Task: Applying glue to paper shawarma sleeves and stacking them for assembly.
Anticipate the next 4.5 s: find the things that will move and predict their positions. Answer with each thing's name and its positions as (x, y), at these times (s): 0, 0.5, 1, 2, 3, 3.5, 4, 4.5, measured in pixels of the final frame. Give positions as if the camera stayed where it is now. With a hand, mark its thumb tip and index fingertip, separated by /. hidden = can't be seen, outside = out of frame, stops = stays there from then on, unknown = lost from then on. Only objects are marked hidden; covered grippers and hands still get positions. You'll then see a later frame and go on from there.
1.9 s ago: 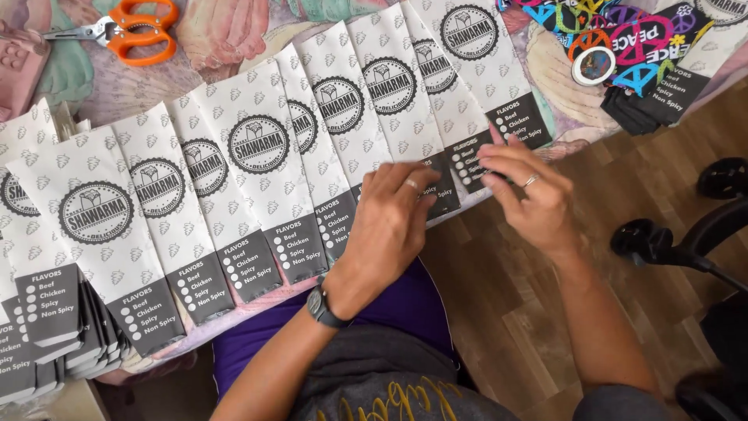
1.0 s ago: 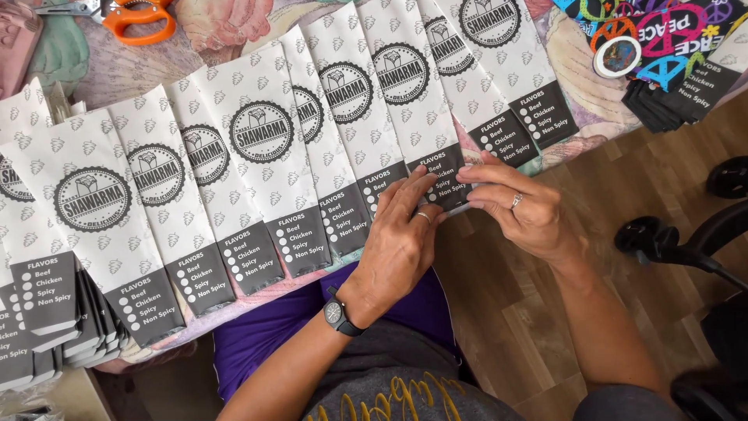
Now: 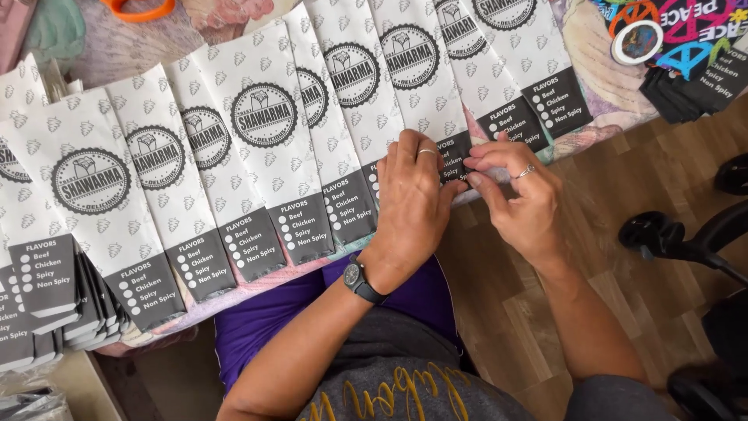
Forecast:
white and black shawarma sleeve: (421, 85) (415, 85) (411, 88) (392, 95) stops
left hand: (457, 191)/(440, 176) (440, 193)/(439, 179) (443, 194)/(441, 180) (403, 226)/(397, 225) (400, 218)/(391, 211) (405, 217)/(394, 201) (418, 210)/(400, 196) (376, 223)/(393, 209)
right hand: (466, 169)/(474, 168) (461, 172)/(473, 165) (478, 165)/(477, 167) (431, 212)/(429, 207) (424, 193)/(428, 186) (428, 192)/(428, 184) (415, 193)/(425, 184) (416, 206)/(397, 200)

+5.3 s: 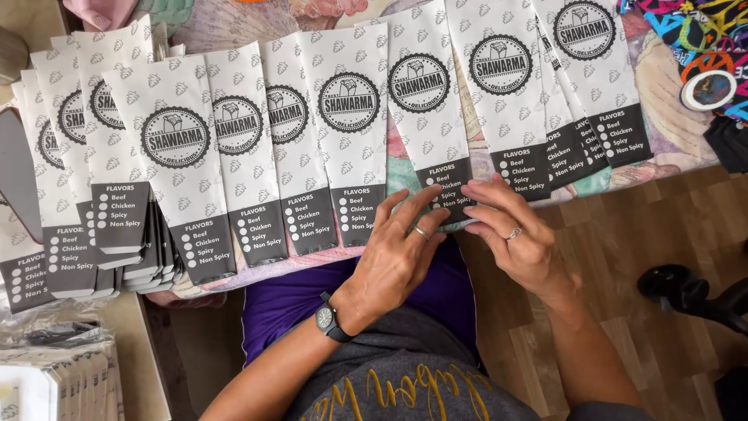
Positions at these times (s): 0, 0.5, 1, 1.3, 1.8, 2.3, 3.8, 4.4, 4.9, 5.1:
left hand: (442, 230)/(448, 211) (439, 229)/(447, 227) (443, 227)/(442, 220) (443, 222)/(440, 218) (442, 215)/(431, 222) (434, 220)/(431, 209) (451, 229)/(478, 203) (450, 218)/(454, 190) (437, 222)/(433, 181) (434, 224)/(430, 182)
right hand: (466, 221)/(463, 211) (470, 219)/(469, 221) (473, 216)/(470, 213) (473, 212)/(473, 212) (471, 206)/(478, 212) (470, 199)/(475, 194) (472, 196)/(472, 192) (471, 197)/(473, 193) (458, 201)/(472, 191) (467, 198)/(473, 191)

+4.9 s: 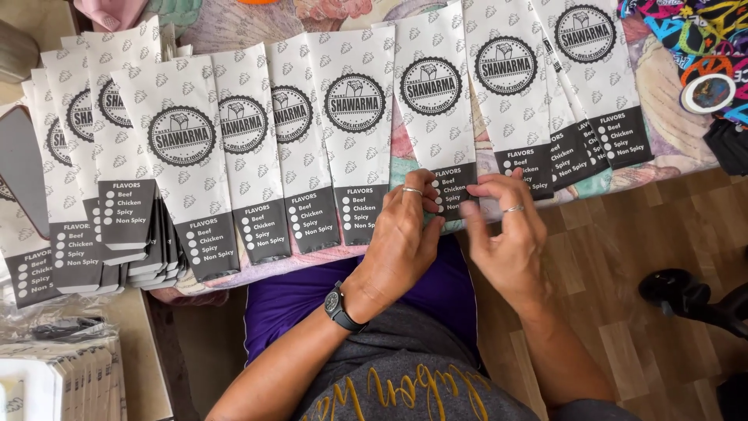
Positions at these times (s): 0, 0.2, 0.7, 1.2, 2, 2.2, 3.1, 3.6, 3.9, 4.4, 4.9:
white and black shawarma sleeve: (437, 113) (433, 113) (427, 116) (453, 104) (449, 114) stops
white and black shawarma sleeve: (358, 131) (358, 131) (355, 130) (414, 120) (411, 121) (410, 118) (413, 121) (412, 121) (411, 122) (409, 124) (452, 105)
white and black shawarma sleeve: (298, 143) (298, 143) (298, 143) (298, 143) (298, 143) (298, 143) (298, 143) (298, 143) (298, 143) (298, 143) (370, 128)
left hand: (439, 222)/(435, 180) (435, 224)/(432, 182) (385, 216)/(390, 182) (438, 242)/(427, 187) (419, 231)/(418, 231) (418, 223)/(412, 229) (437, 221)/(413, 204) (420, 229)/(410, 204) (435, 223)/(415, 199) (407, 234)/(414, 204) (447, 229)/(414, 174)
right hand: (459, 200)/(474, 191) (468, 197)/(474, 190) (456, 210)/(450, 199) (467, 212)/(465, 201) (442, 226)/(442, 223) (444, 218)/(449, 221) (442, 210)/(450, 204) (426, 215)/(444, 204) (437, 211)/(446, 203) (463, 207)/(451, 201) (478, 200)/(468, 184)

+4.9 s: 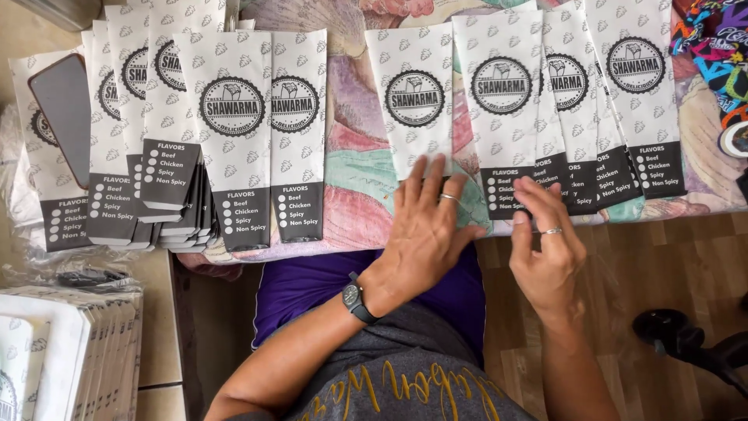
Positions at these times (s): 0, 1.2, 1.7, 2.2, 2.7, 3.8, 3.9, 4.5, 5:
white and black shawarma sleeve: (505, 116) (478, 132) stops
white and black shawarma sleeve: (420, 127) (428, 129) (430, 127) (427, 129) (423, 127) (411, 137) (415, 138) (443, 127) (443, 127)
white and black shawarma sleeve: (296, 133) (296, 133) (296, 133) (296, 133) (296, 133) (287, 137) (295, 137) (390, 130) (388, 135)
left hand: (484, 235)/(460, 177) (423, 227)/(418, 233) (424, 227)/(420, 215) (443, 232)/(425, 206) (422, 228)/(421, 202) (358, 210)/(338, 172) (376, 211)/(338, 169) (392, 249)/(396, 216) (386, 243)/(385, 239)
right hand: (520, 210)/(513, 194) (453, 226)/(456, 228) (443, 216)/(455, 202) (452, 220)/(456, 204) (452, 220)/(455, 203) (442, 229)/(432, 211) (442, 230)/(432, 211) (415, 245)/(413, 227) (416, 242)/(413, 238)

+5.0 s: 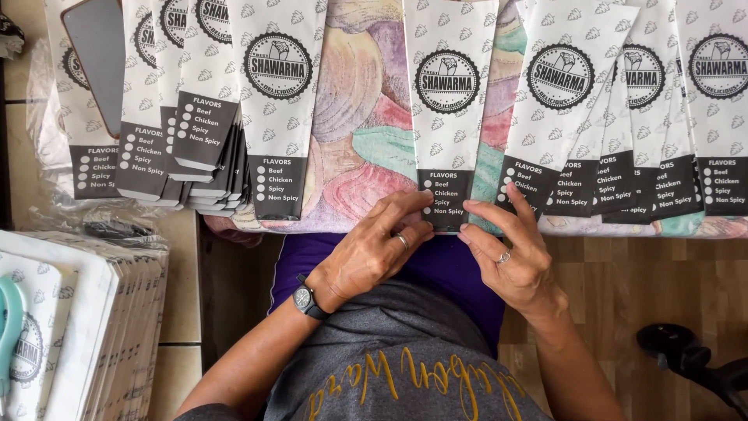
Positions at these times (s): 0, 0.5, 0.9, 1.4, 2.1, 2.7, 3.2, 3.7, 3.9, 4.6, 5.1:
white and black shawarma sleeve: (446, 112) (444, 113) (443, 114) (445, 114) (445, 113) (445, 112) (505, 104) stops
white and black shawarma sleeve: (278, 101) (278, 101) (278, 101) (278, 101) (278, 101) (275, 100) (420, 107) (420, 106) (415, 112) stops
left hand: (431, 229)/(430, 225) (430, 218)/(421, 222) (428, 217)/(415, 213) (444, 215)/(425, 200) (428, 214)/(425, 197) (345, 176)/(346, 160) (473, 213)/(460, 167) (401, 232)/(405, 213) (400, 232)/(403, 223) (394, 222)/(392, 225) (401, 219)/(390, 215)
right hand: (460, 231)/(458, 226) (460, 219)/(465, 226) (459, 214)/(465, 213) (456, 215)/(461, 206) (461, 209)/(464, 204) (457, 215)/(460, 203) (528, 205)/(512, 196) (420, 231)/(422, 216) (427, 232)/(427, 219) (429, 222)/(430, 224) (427, 216)/(435, 220)

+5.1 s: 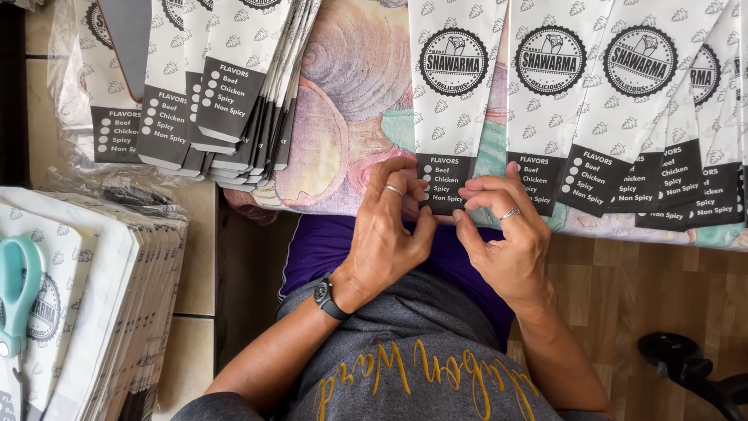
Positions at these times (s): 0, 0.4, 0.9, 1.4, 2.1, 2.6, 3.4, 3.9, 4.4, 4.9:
white and black shawarma sleeve: outside outside outside outside outside (733, 92) (689, 60) (689, 60) (689, 60) hidden
white and black shawarma sleeve: (625, 94) (625, 94) (625, 94) (625, 94) (625, 94) (625, 94) (625, 94) (625, 94) (625, 94) (671, 58)
white and black shawarma sleeve: (545, 94) (545, 94) (545, 94) (545, 94) (545, 94) (553, 91) (590, 90) (590, 90) (590, 90) (630, 80)
white and black shawarma sleeve: (450, 95) (449, 95) (450, 97) (452, 93) (437, 110) (506, 48) (529, 91) (529, 91) (529, 91) (565, 95)
left hand: (429, 207)/(419, 202) (426, 203)/(417, 180) (445, 203)/(422, 173) (425, 202)/(421, 174) (424, 182)/(424, 153) (566, 190)/(555, 103) (450, 221)/(465, 208) (351, 220)/(389, 209) (471, 163)/(469, 103) (602, 138)/(571, 80)
right hand: (457, 206)/(465, 210) (461, 206)/(467, 205) (460, 204)/(465, 203) (454, 199)/(470, 199) (534, 209)/(545, 191) (690, 184)/outside (505, 222)/(505, 210) (581, 226)/(571, 228) outside (668, 84)/(716, 69)

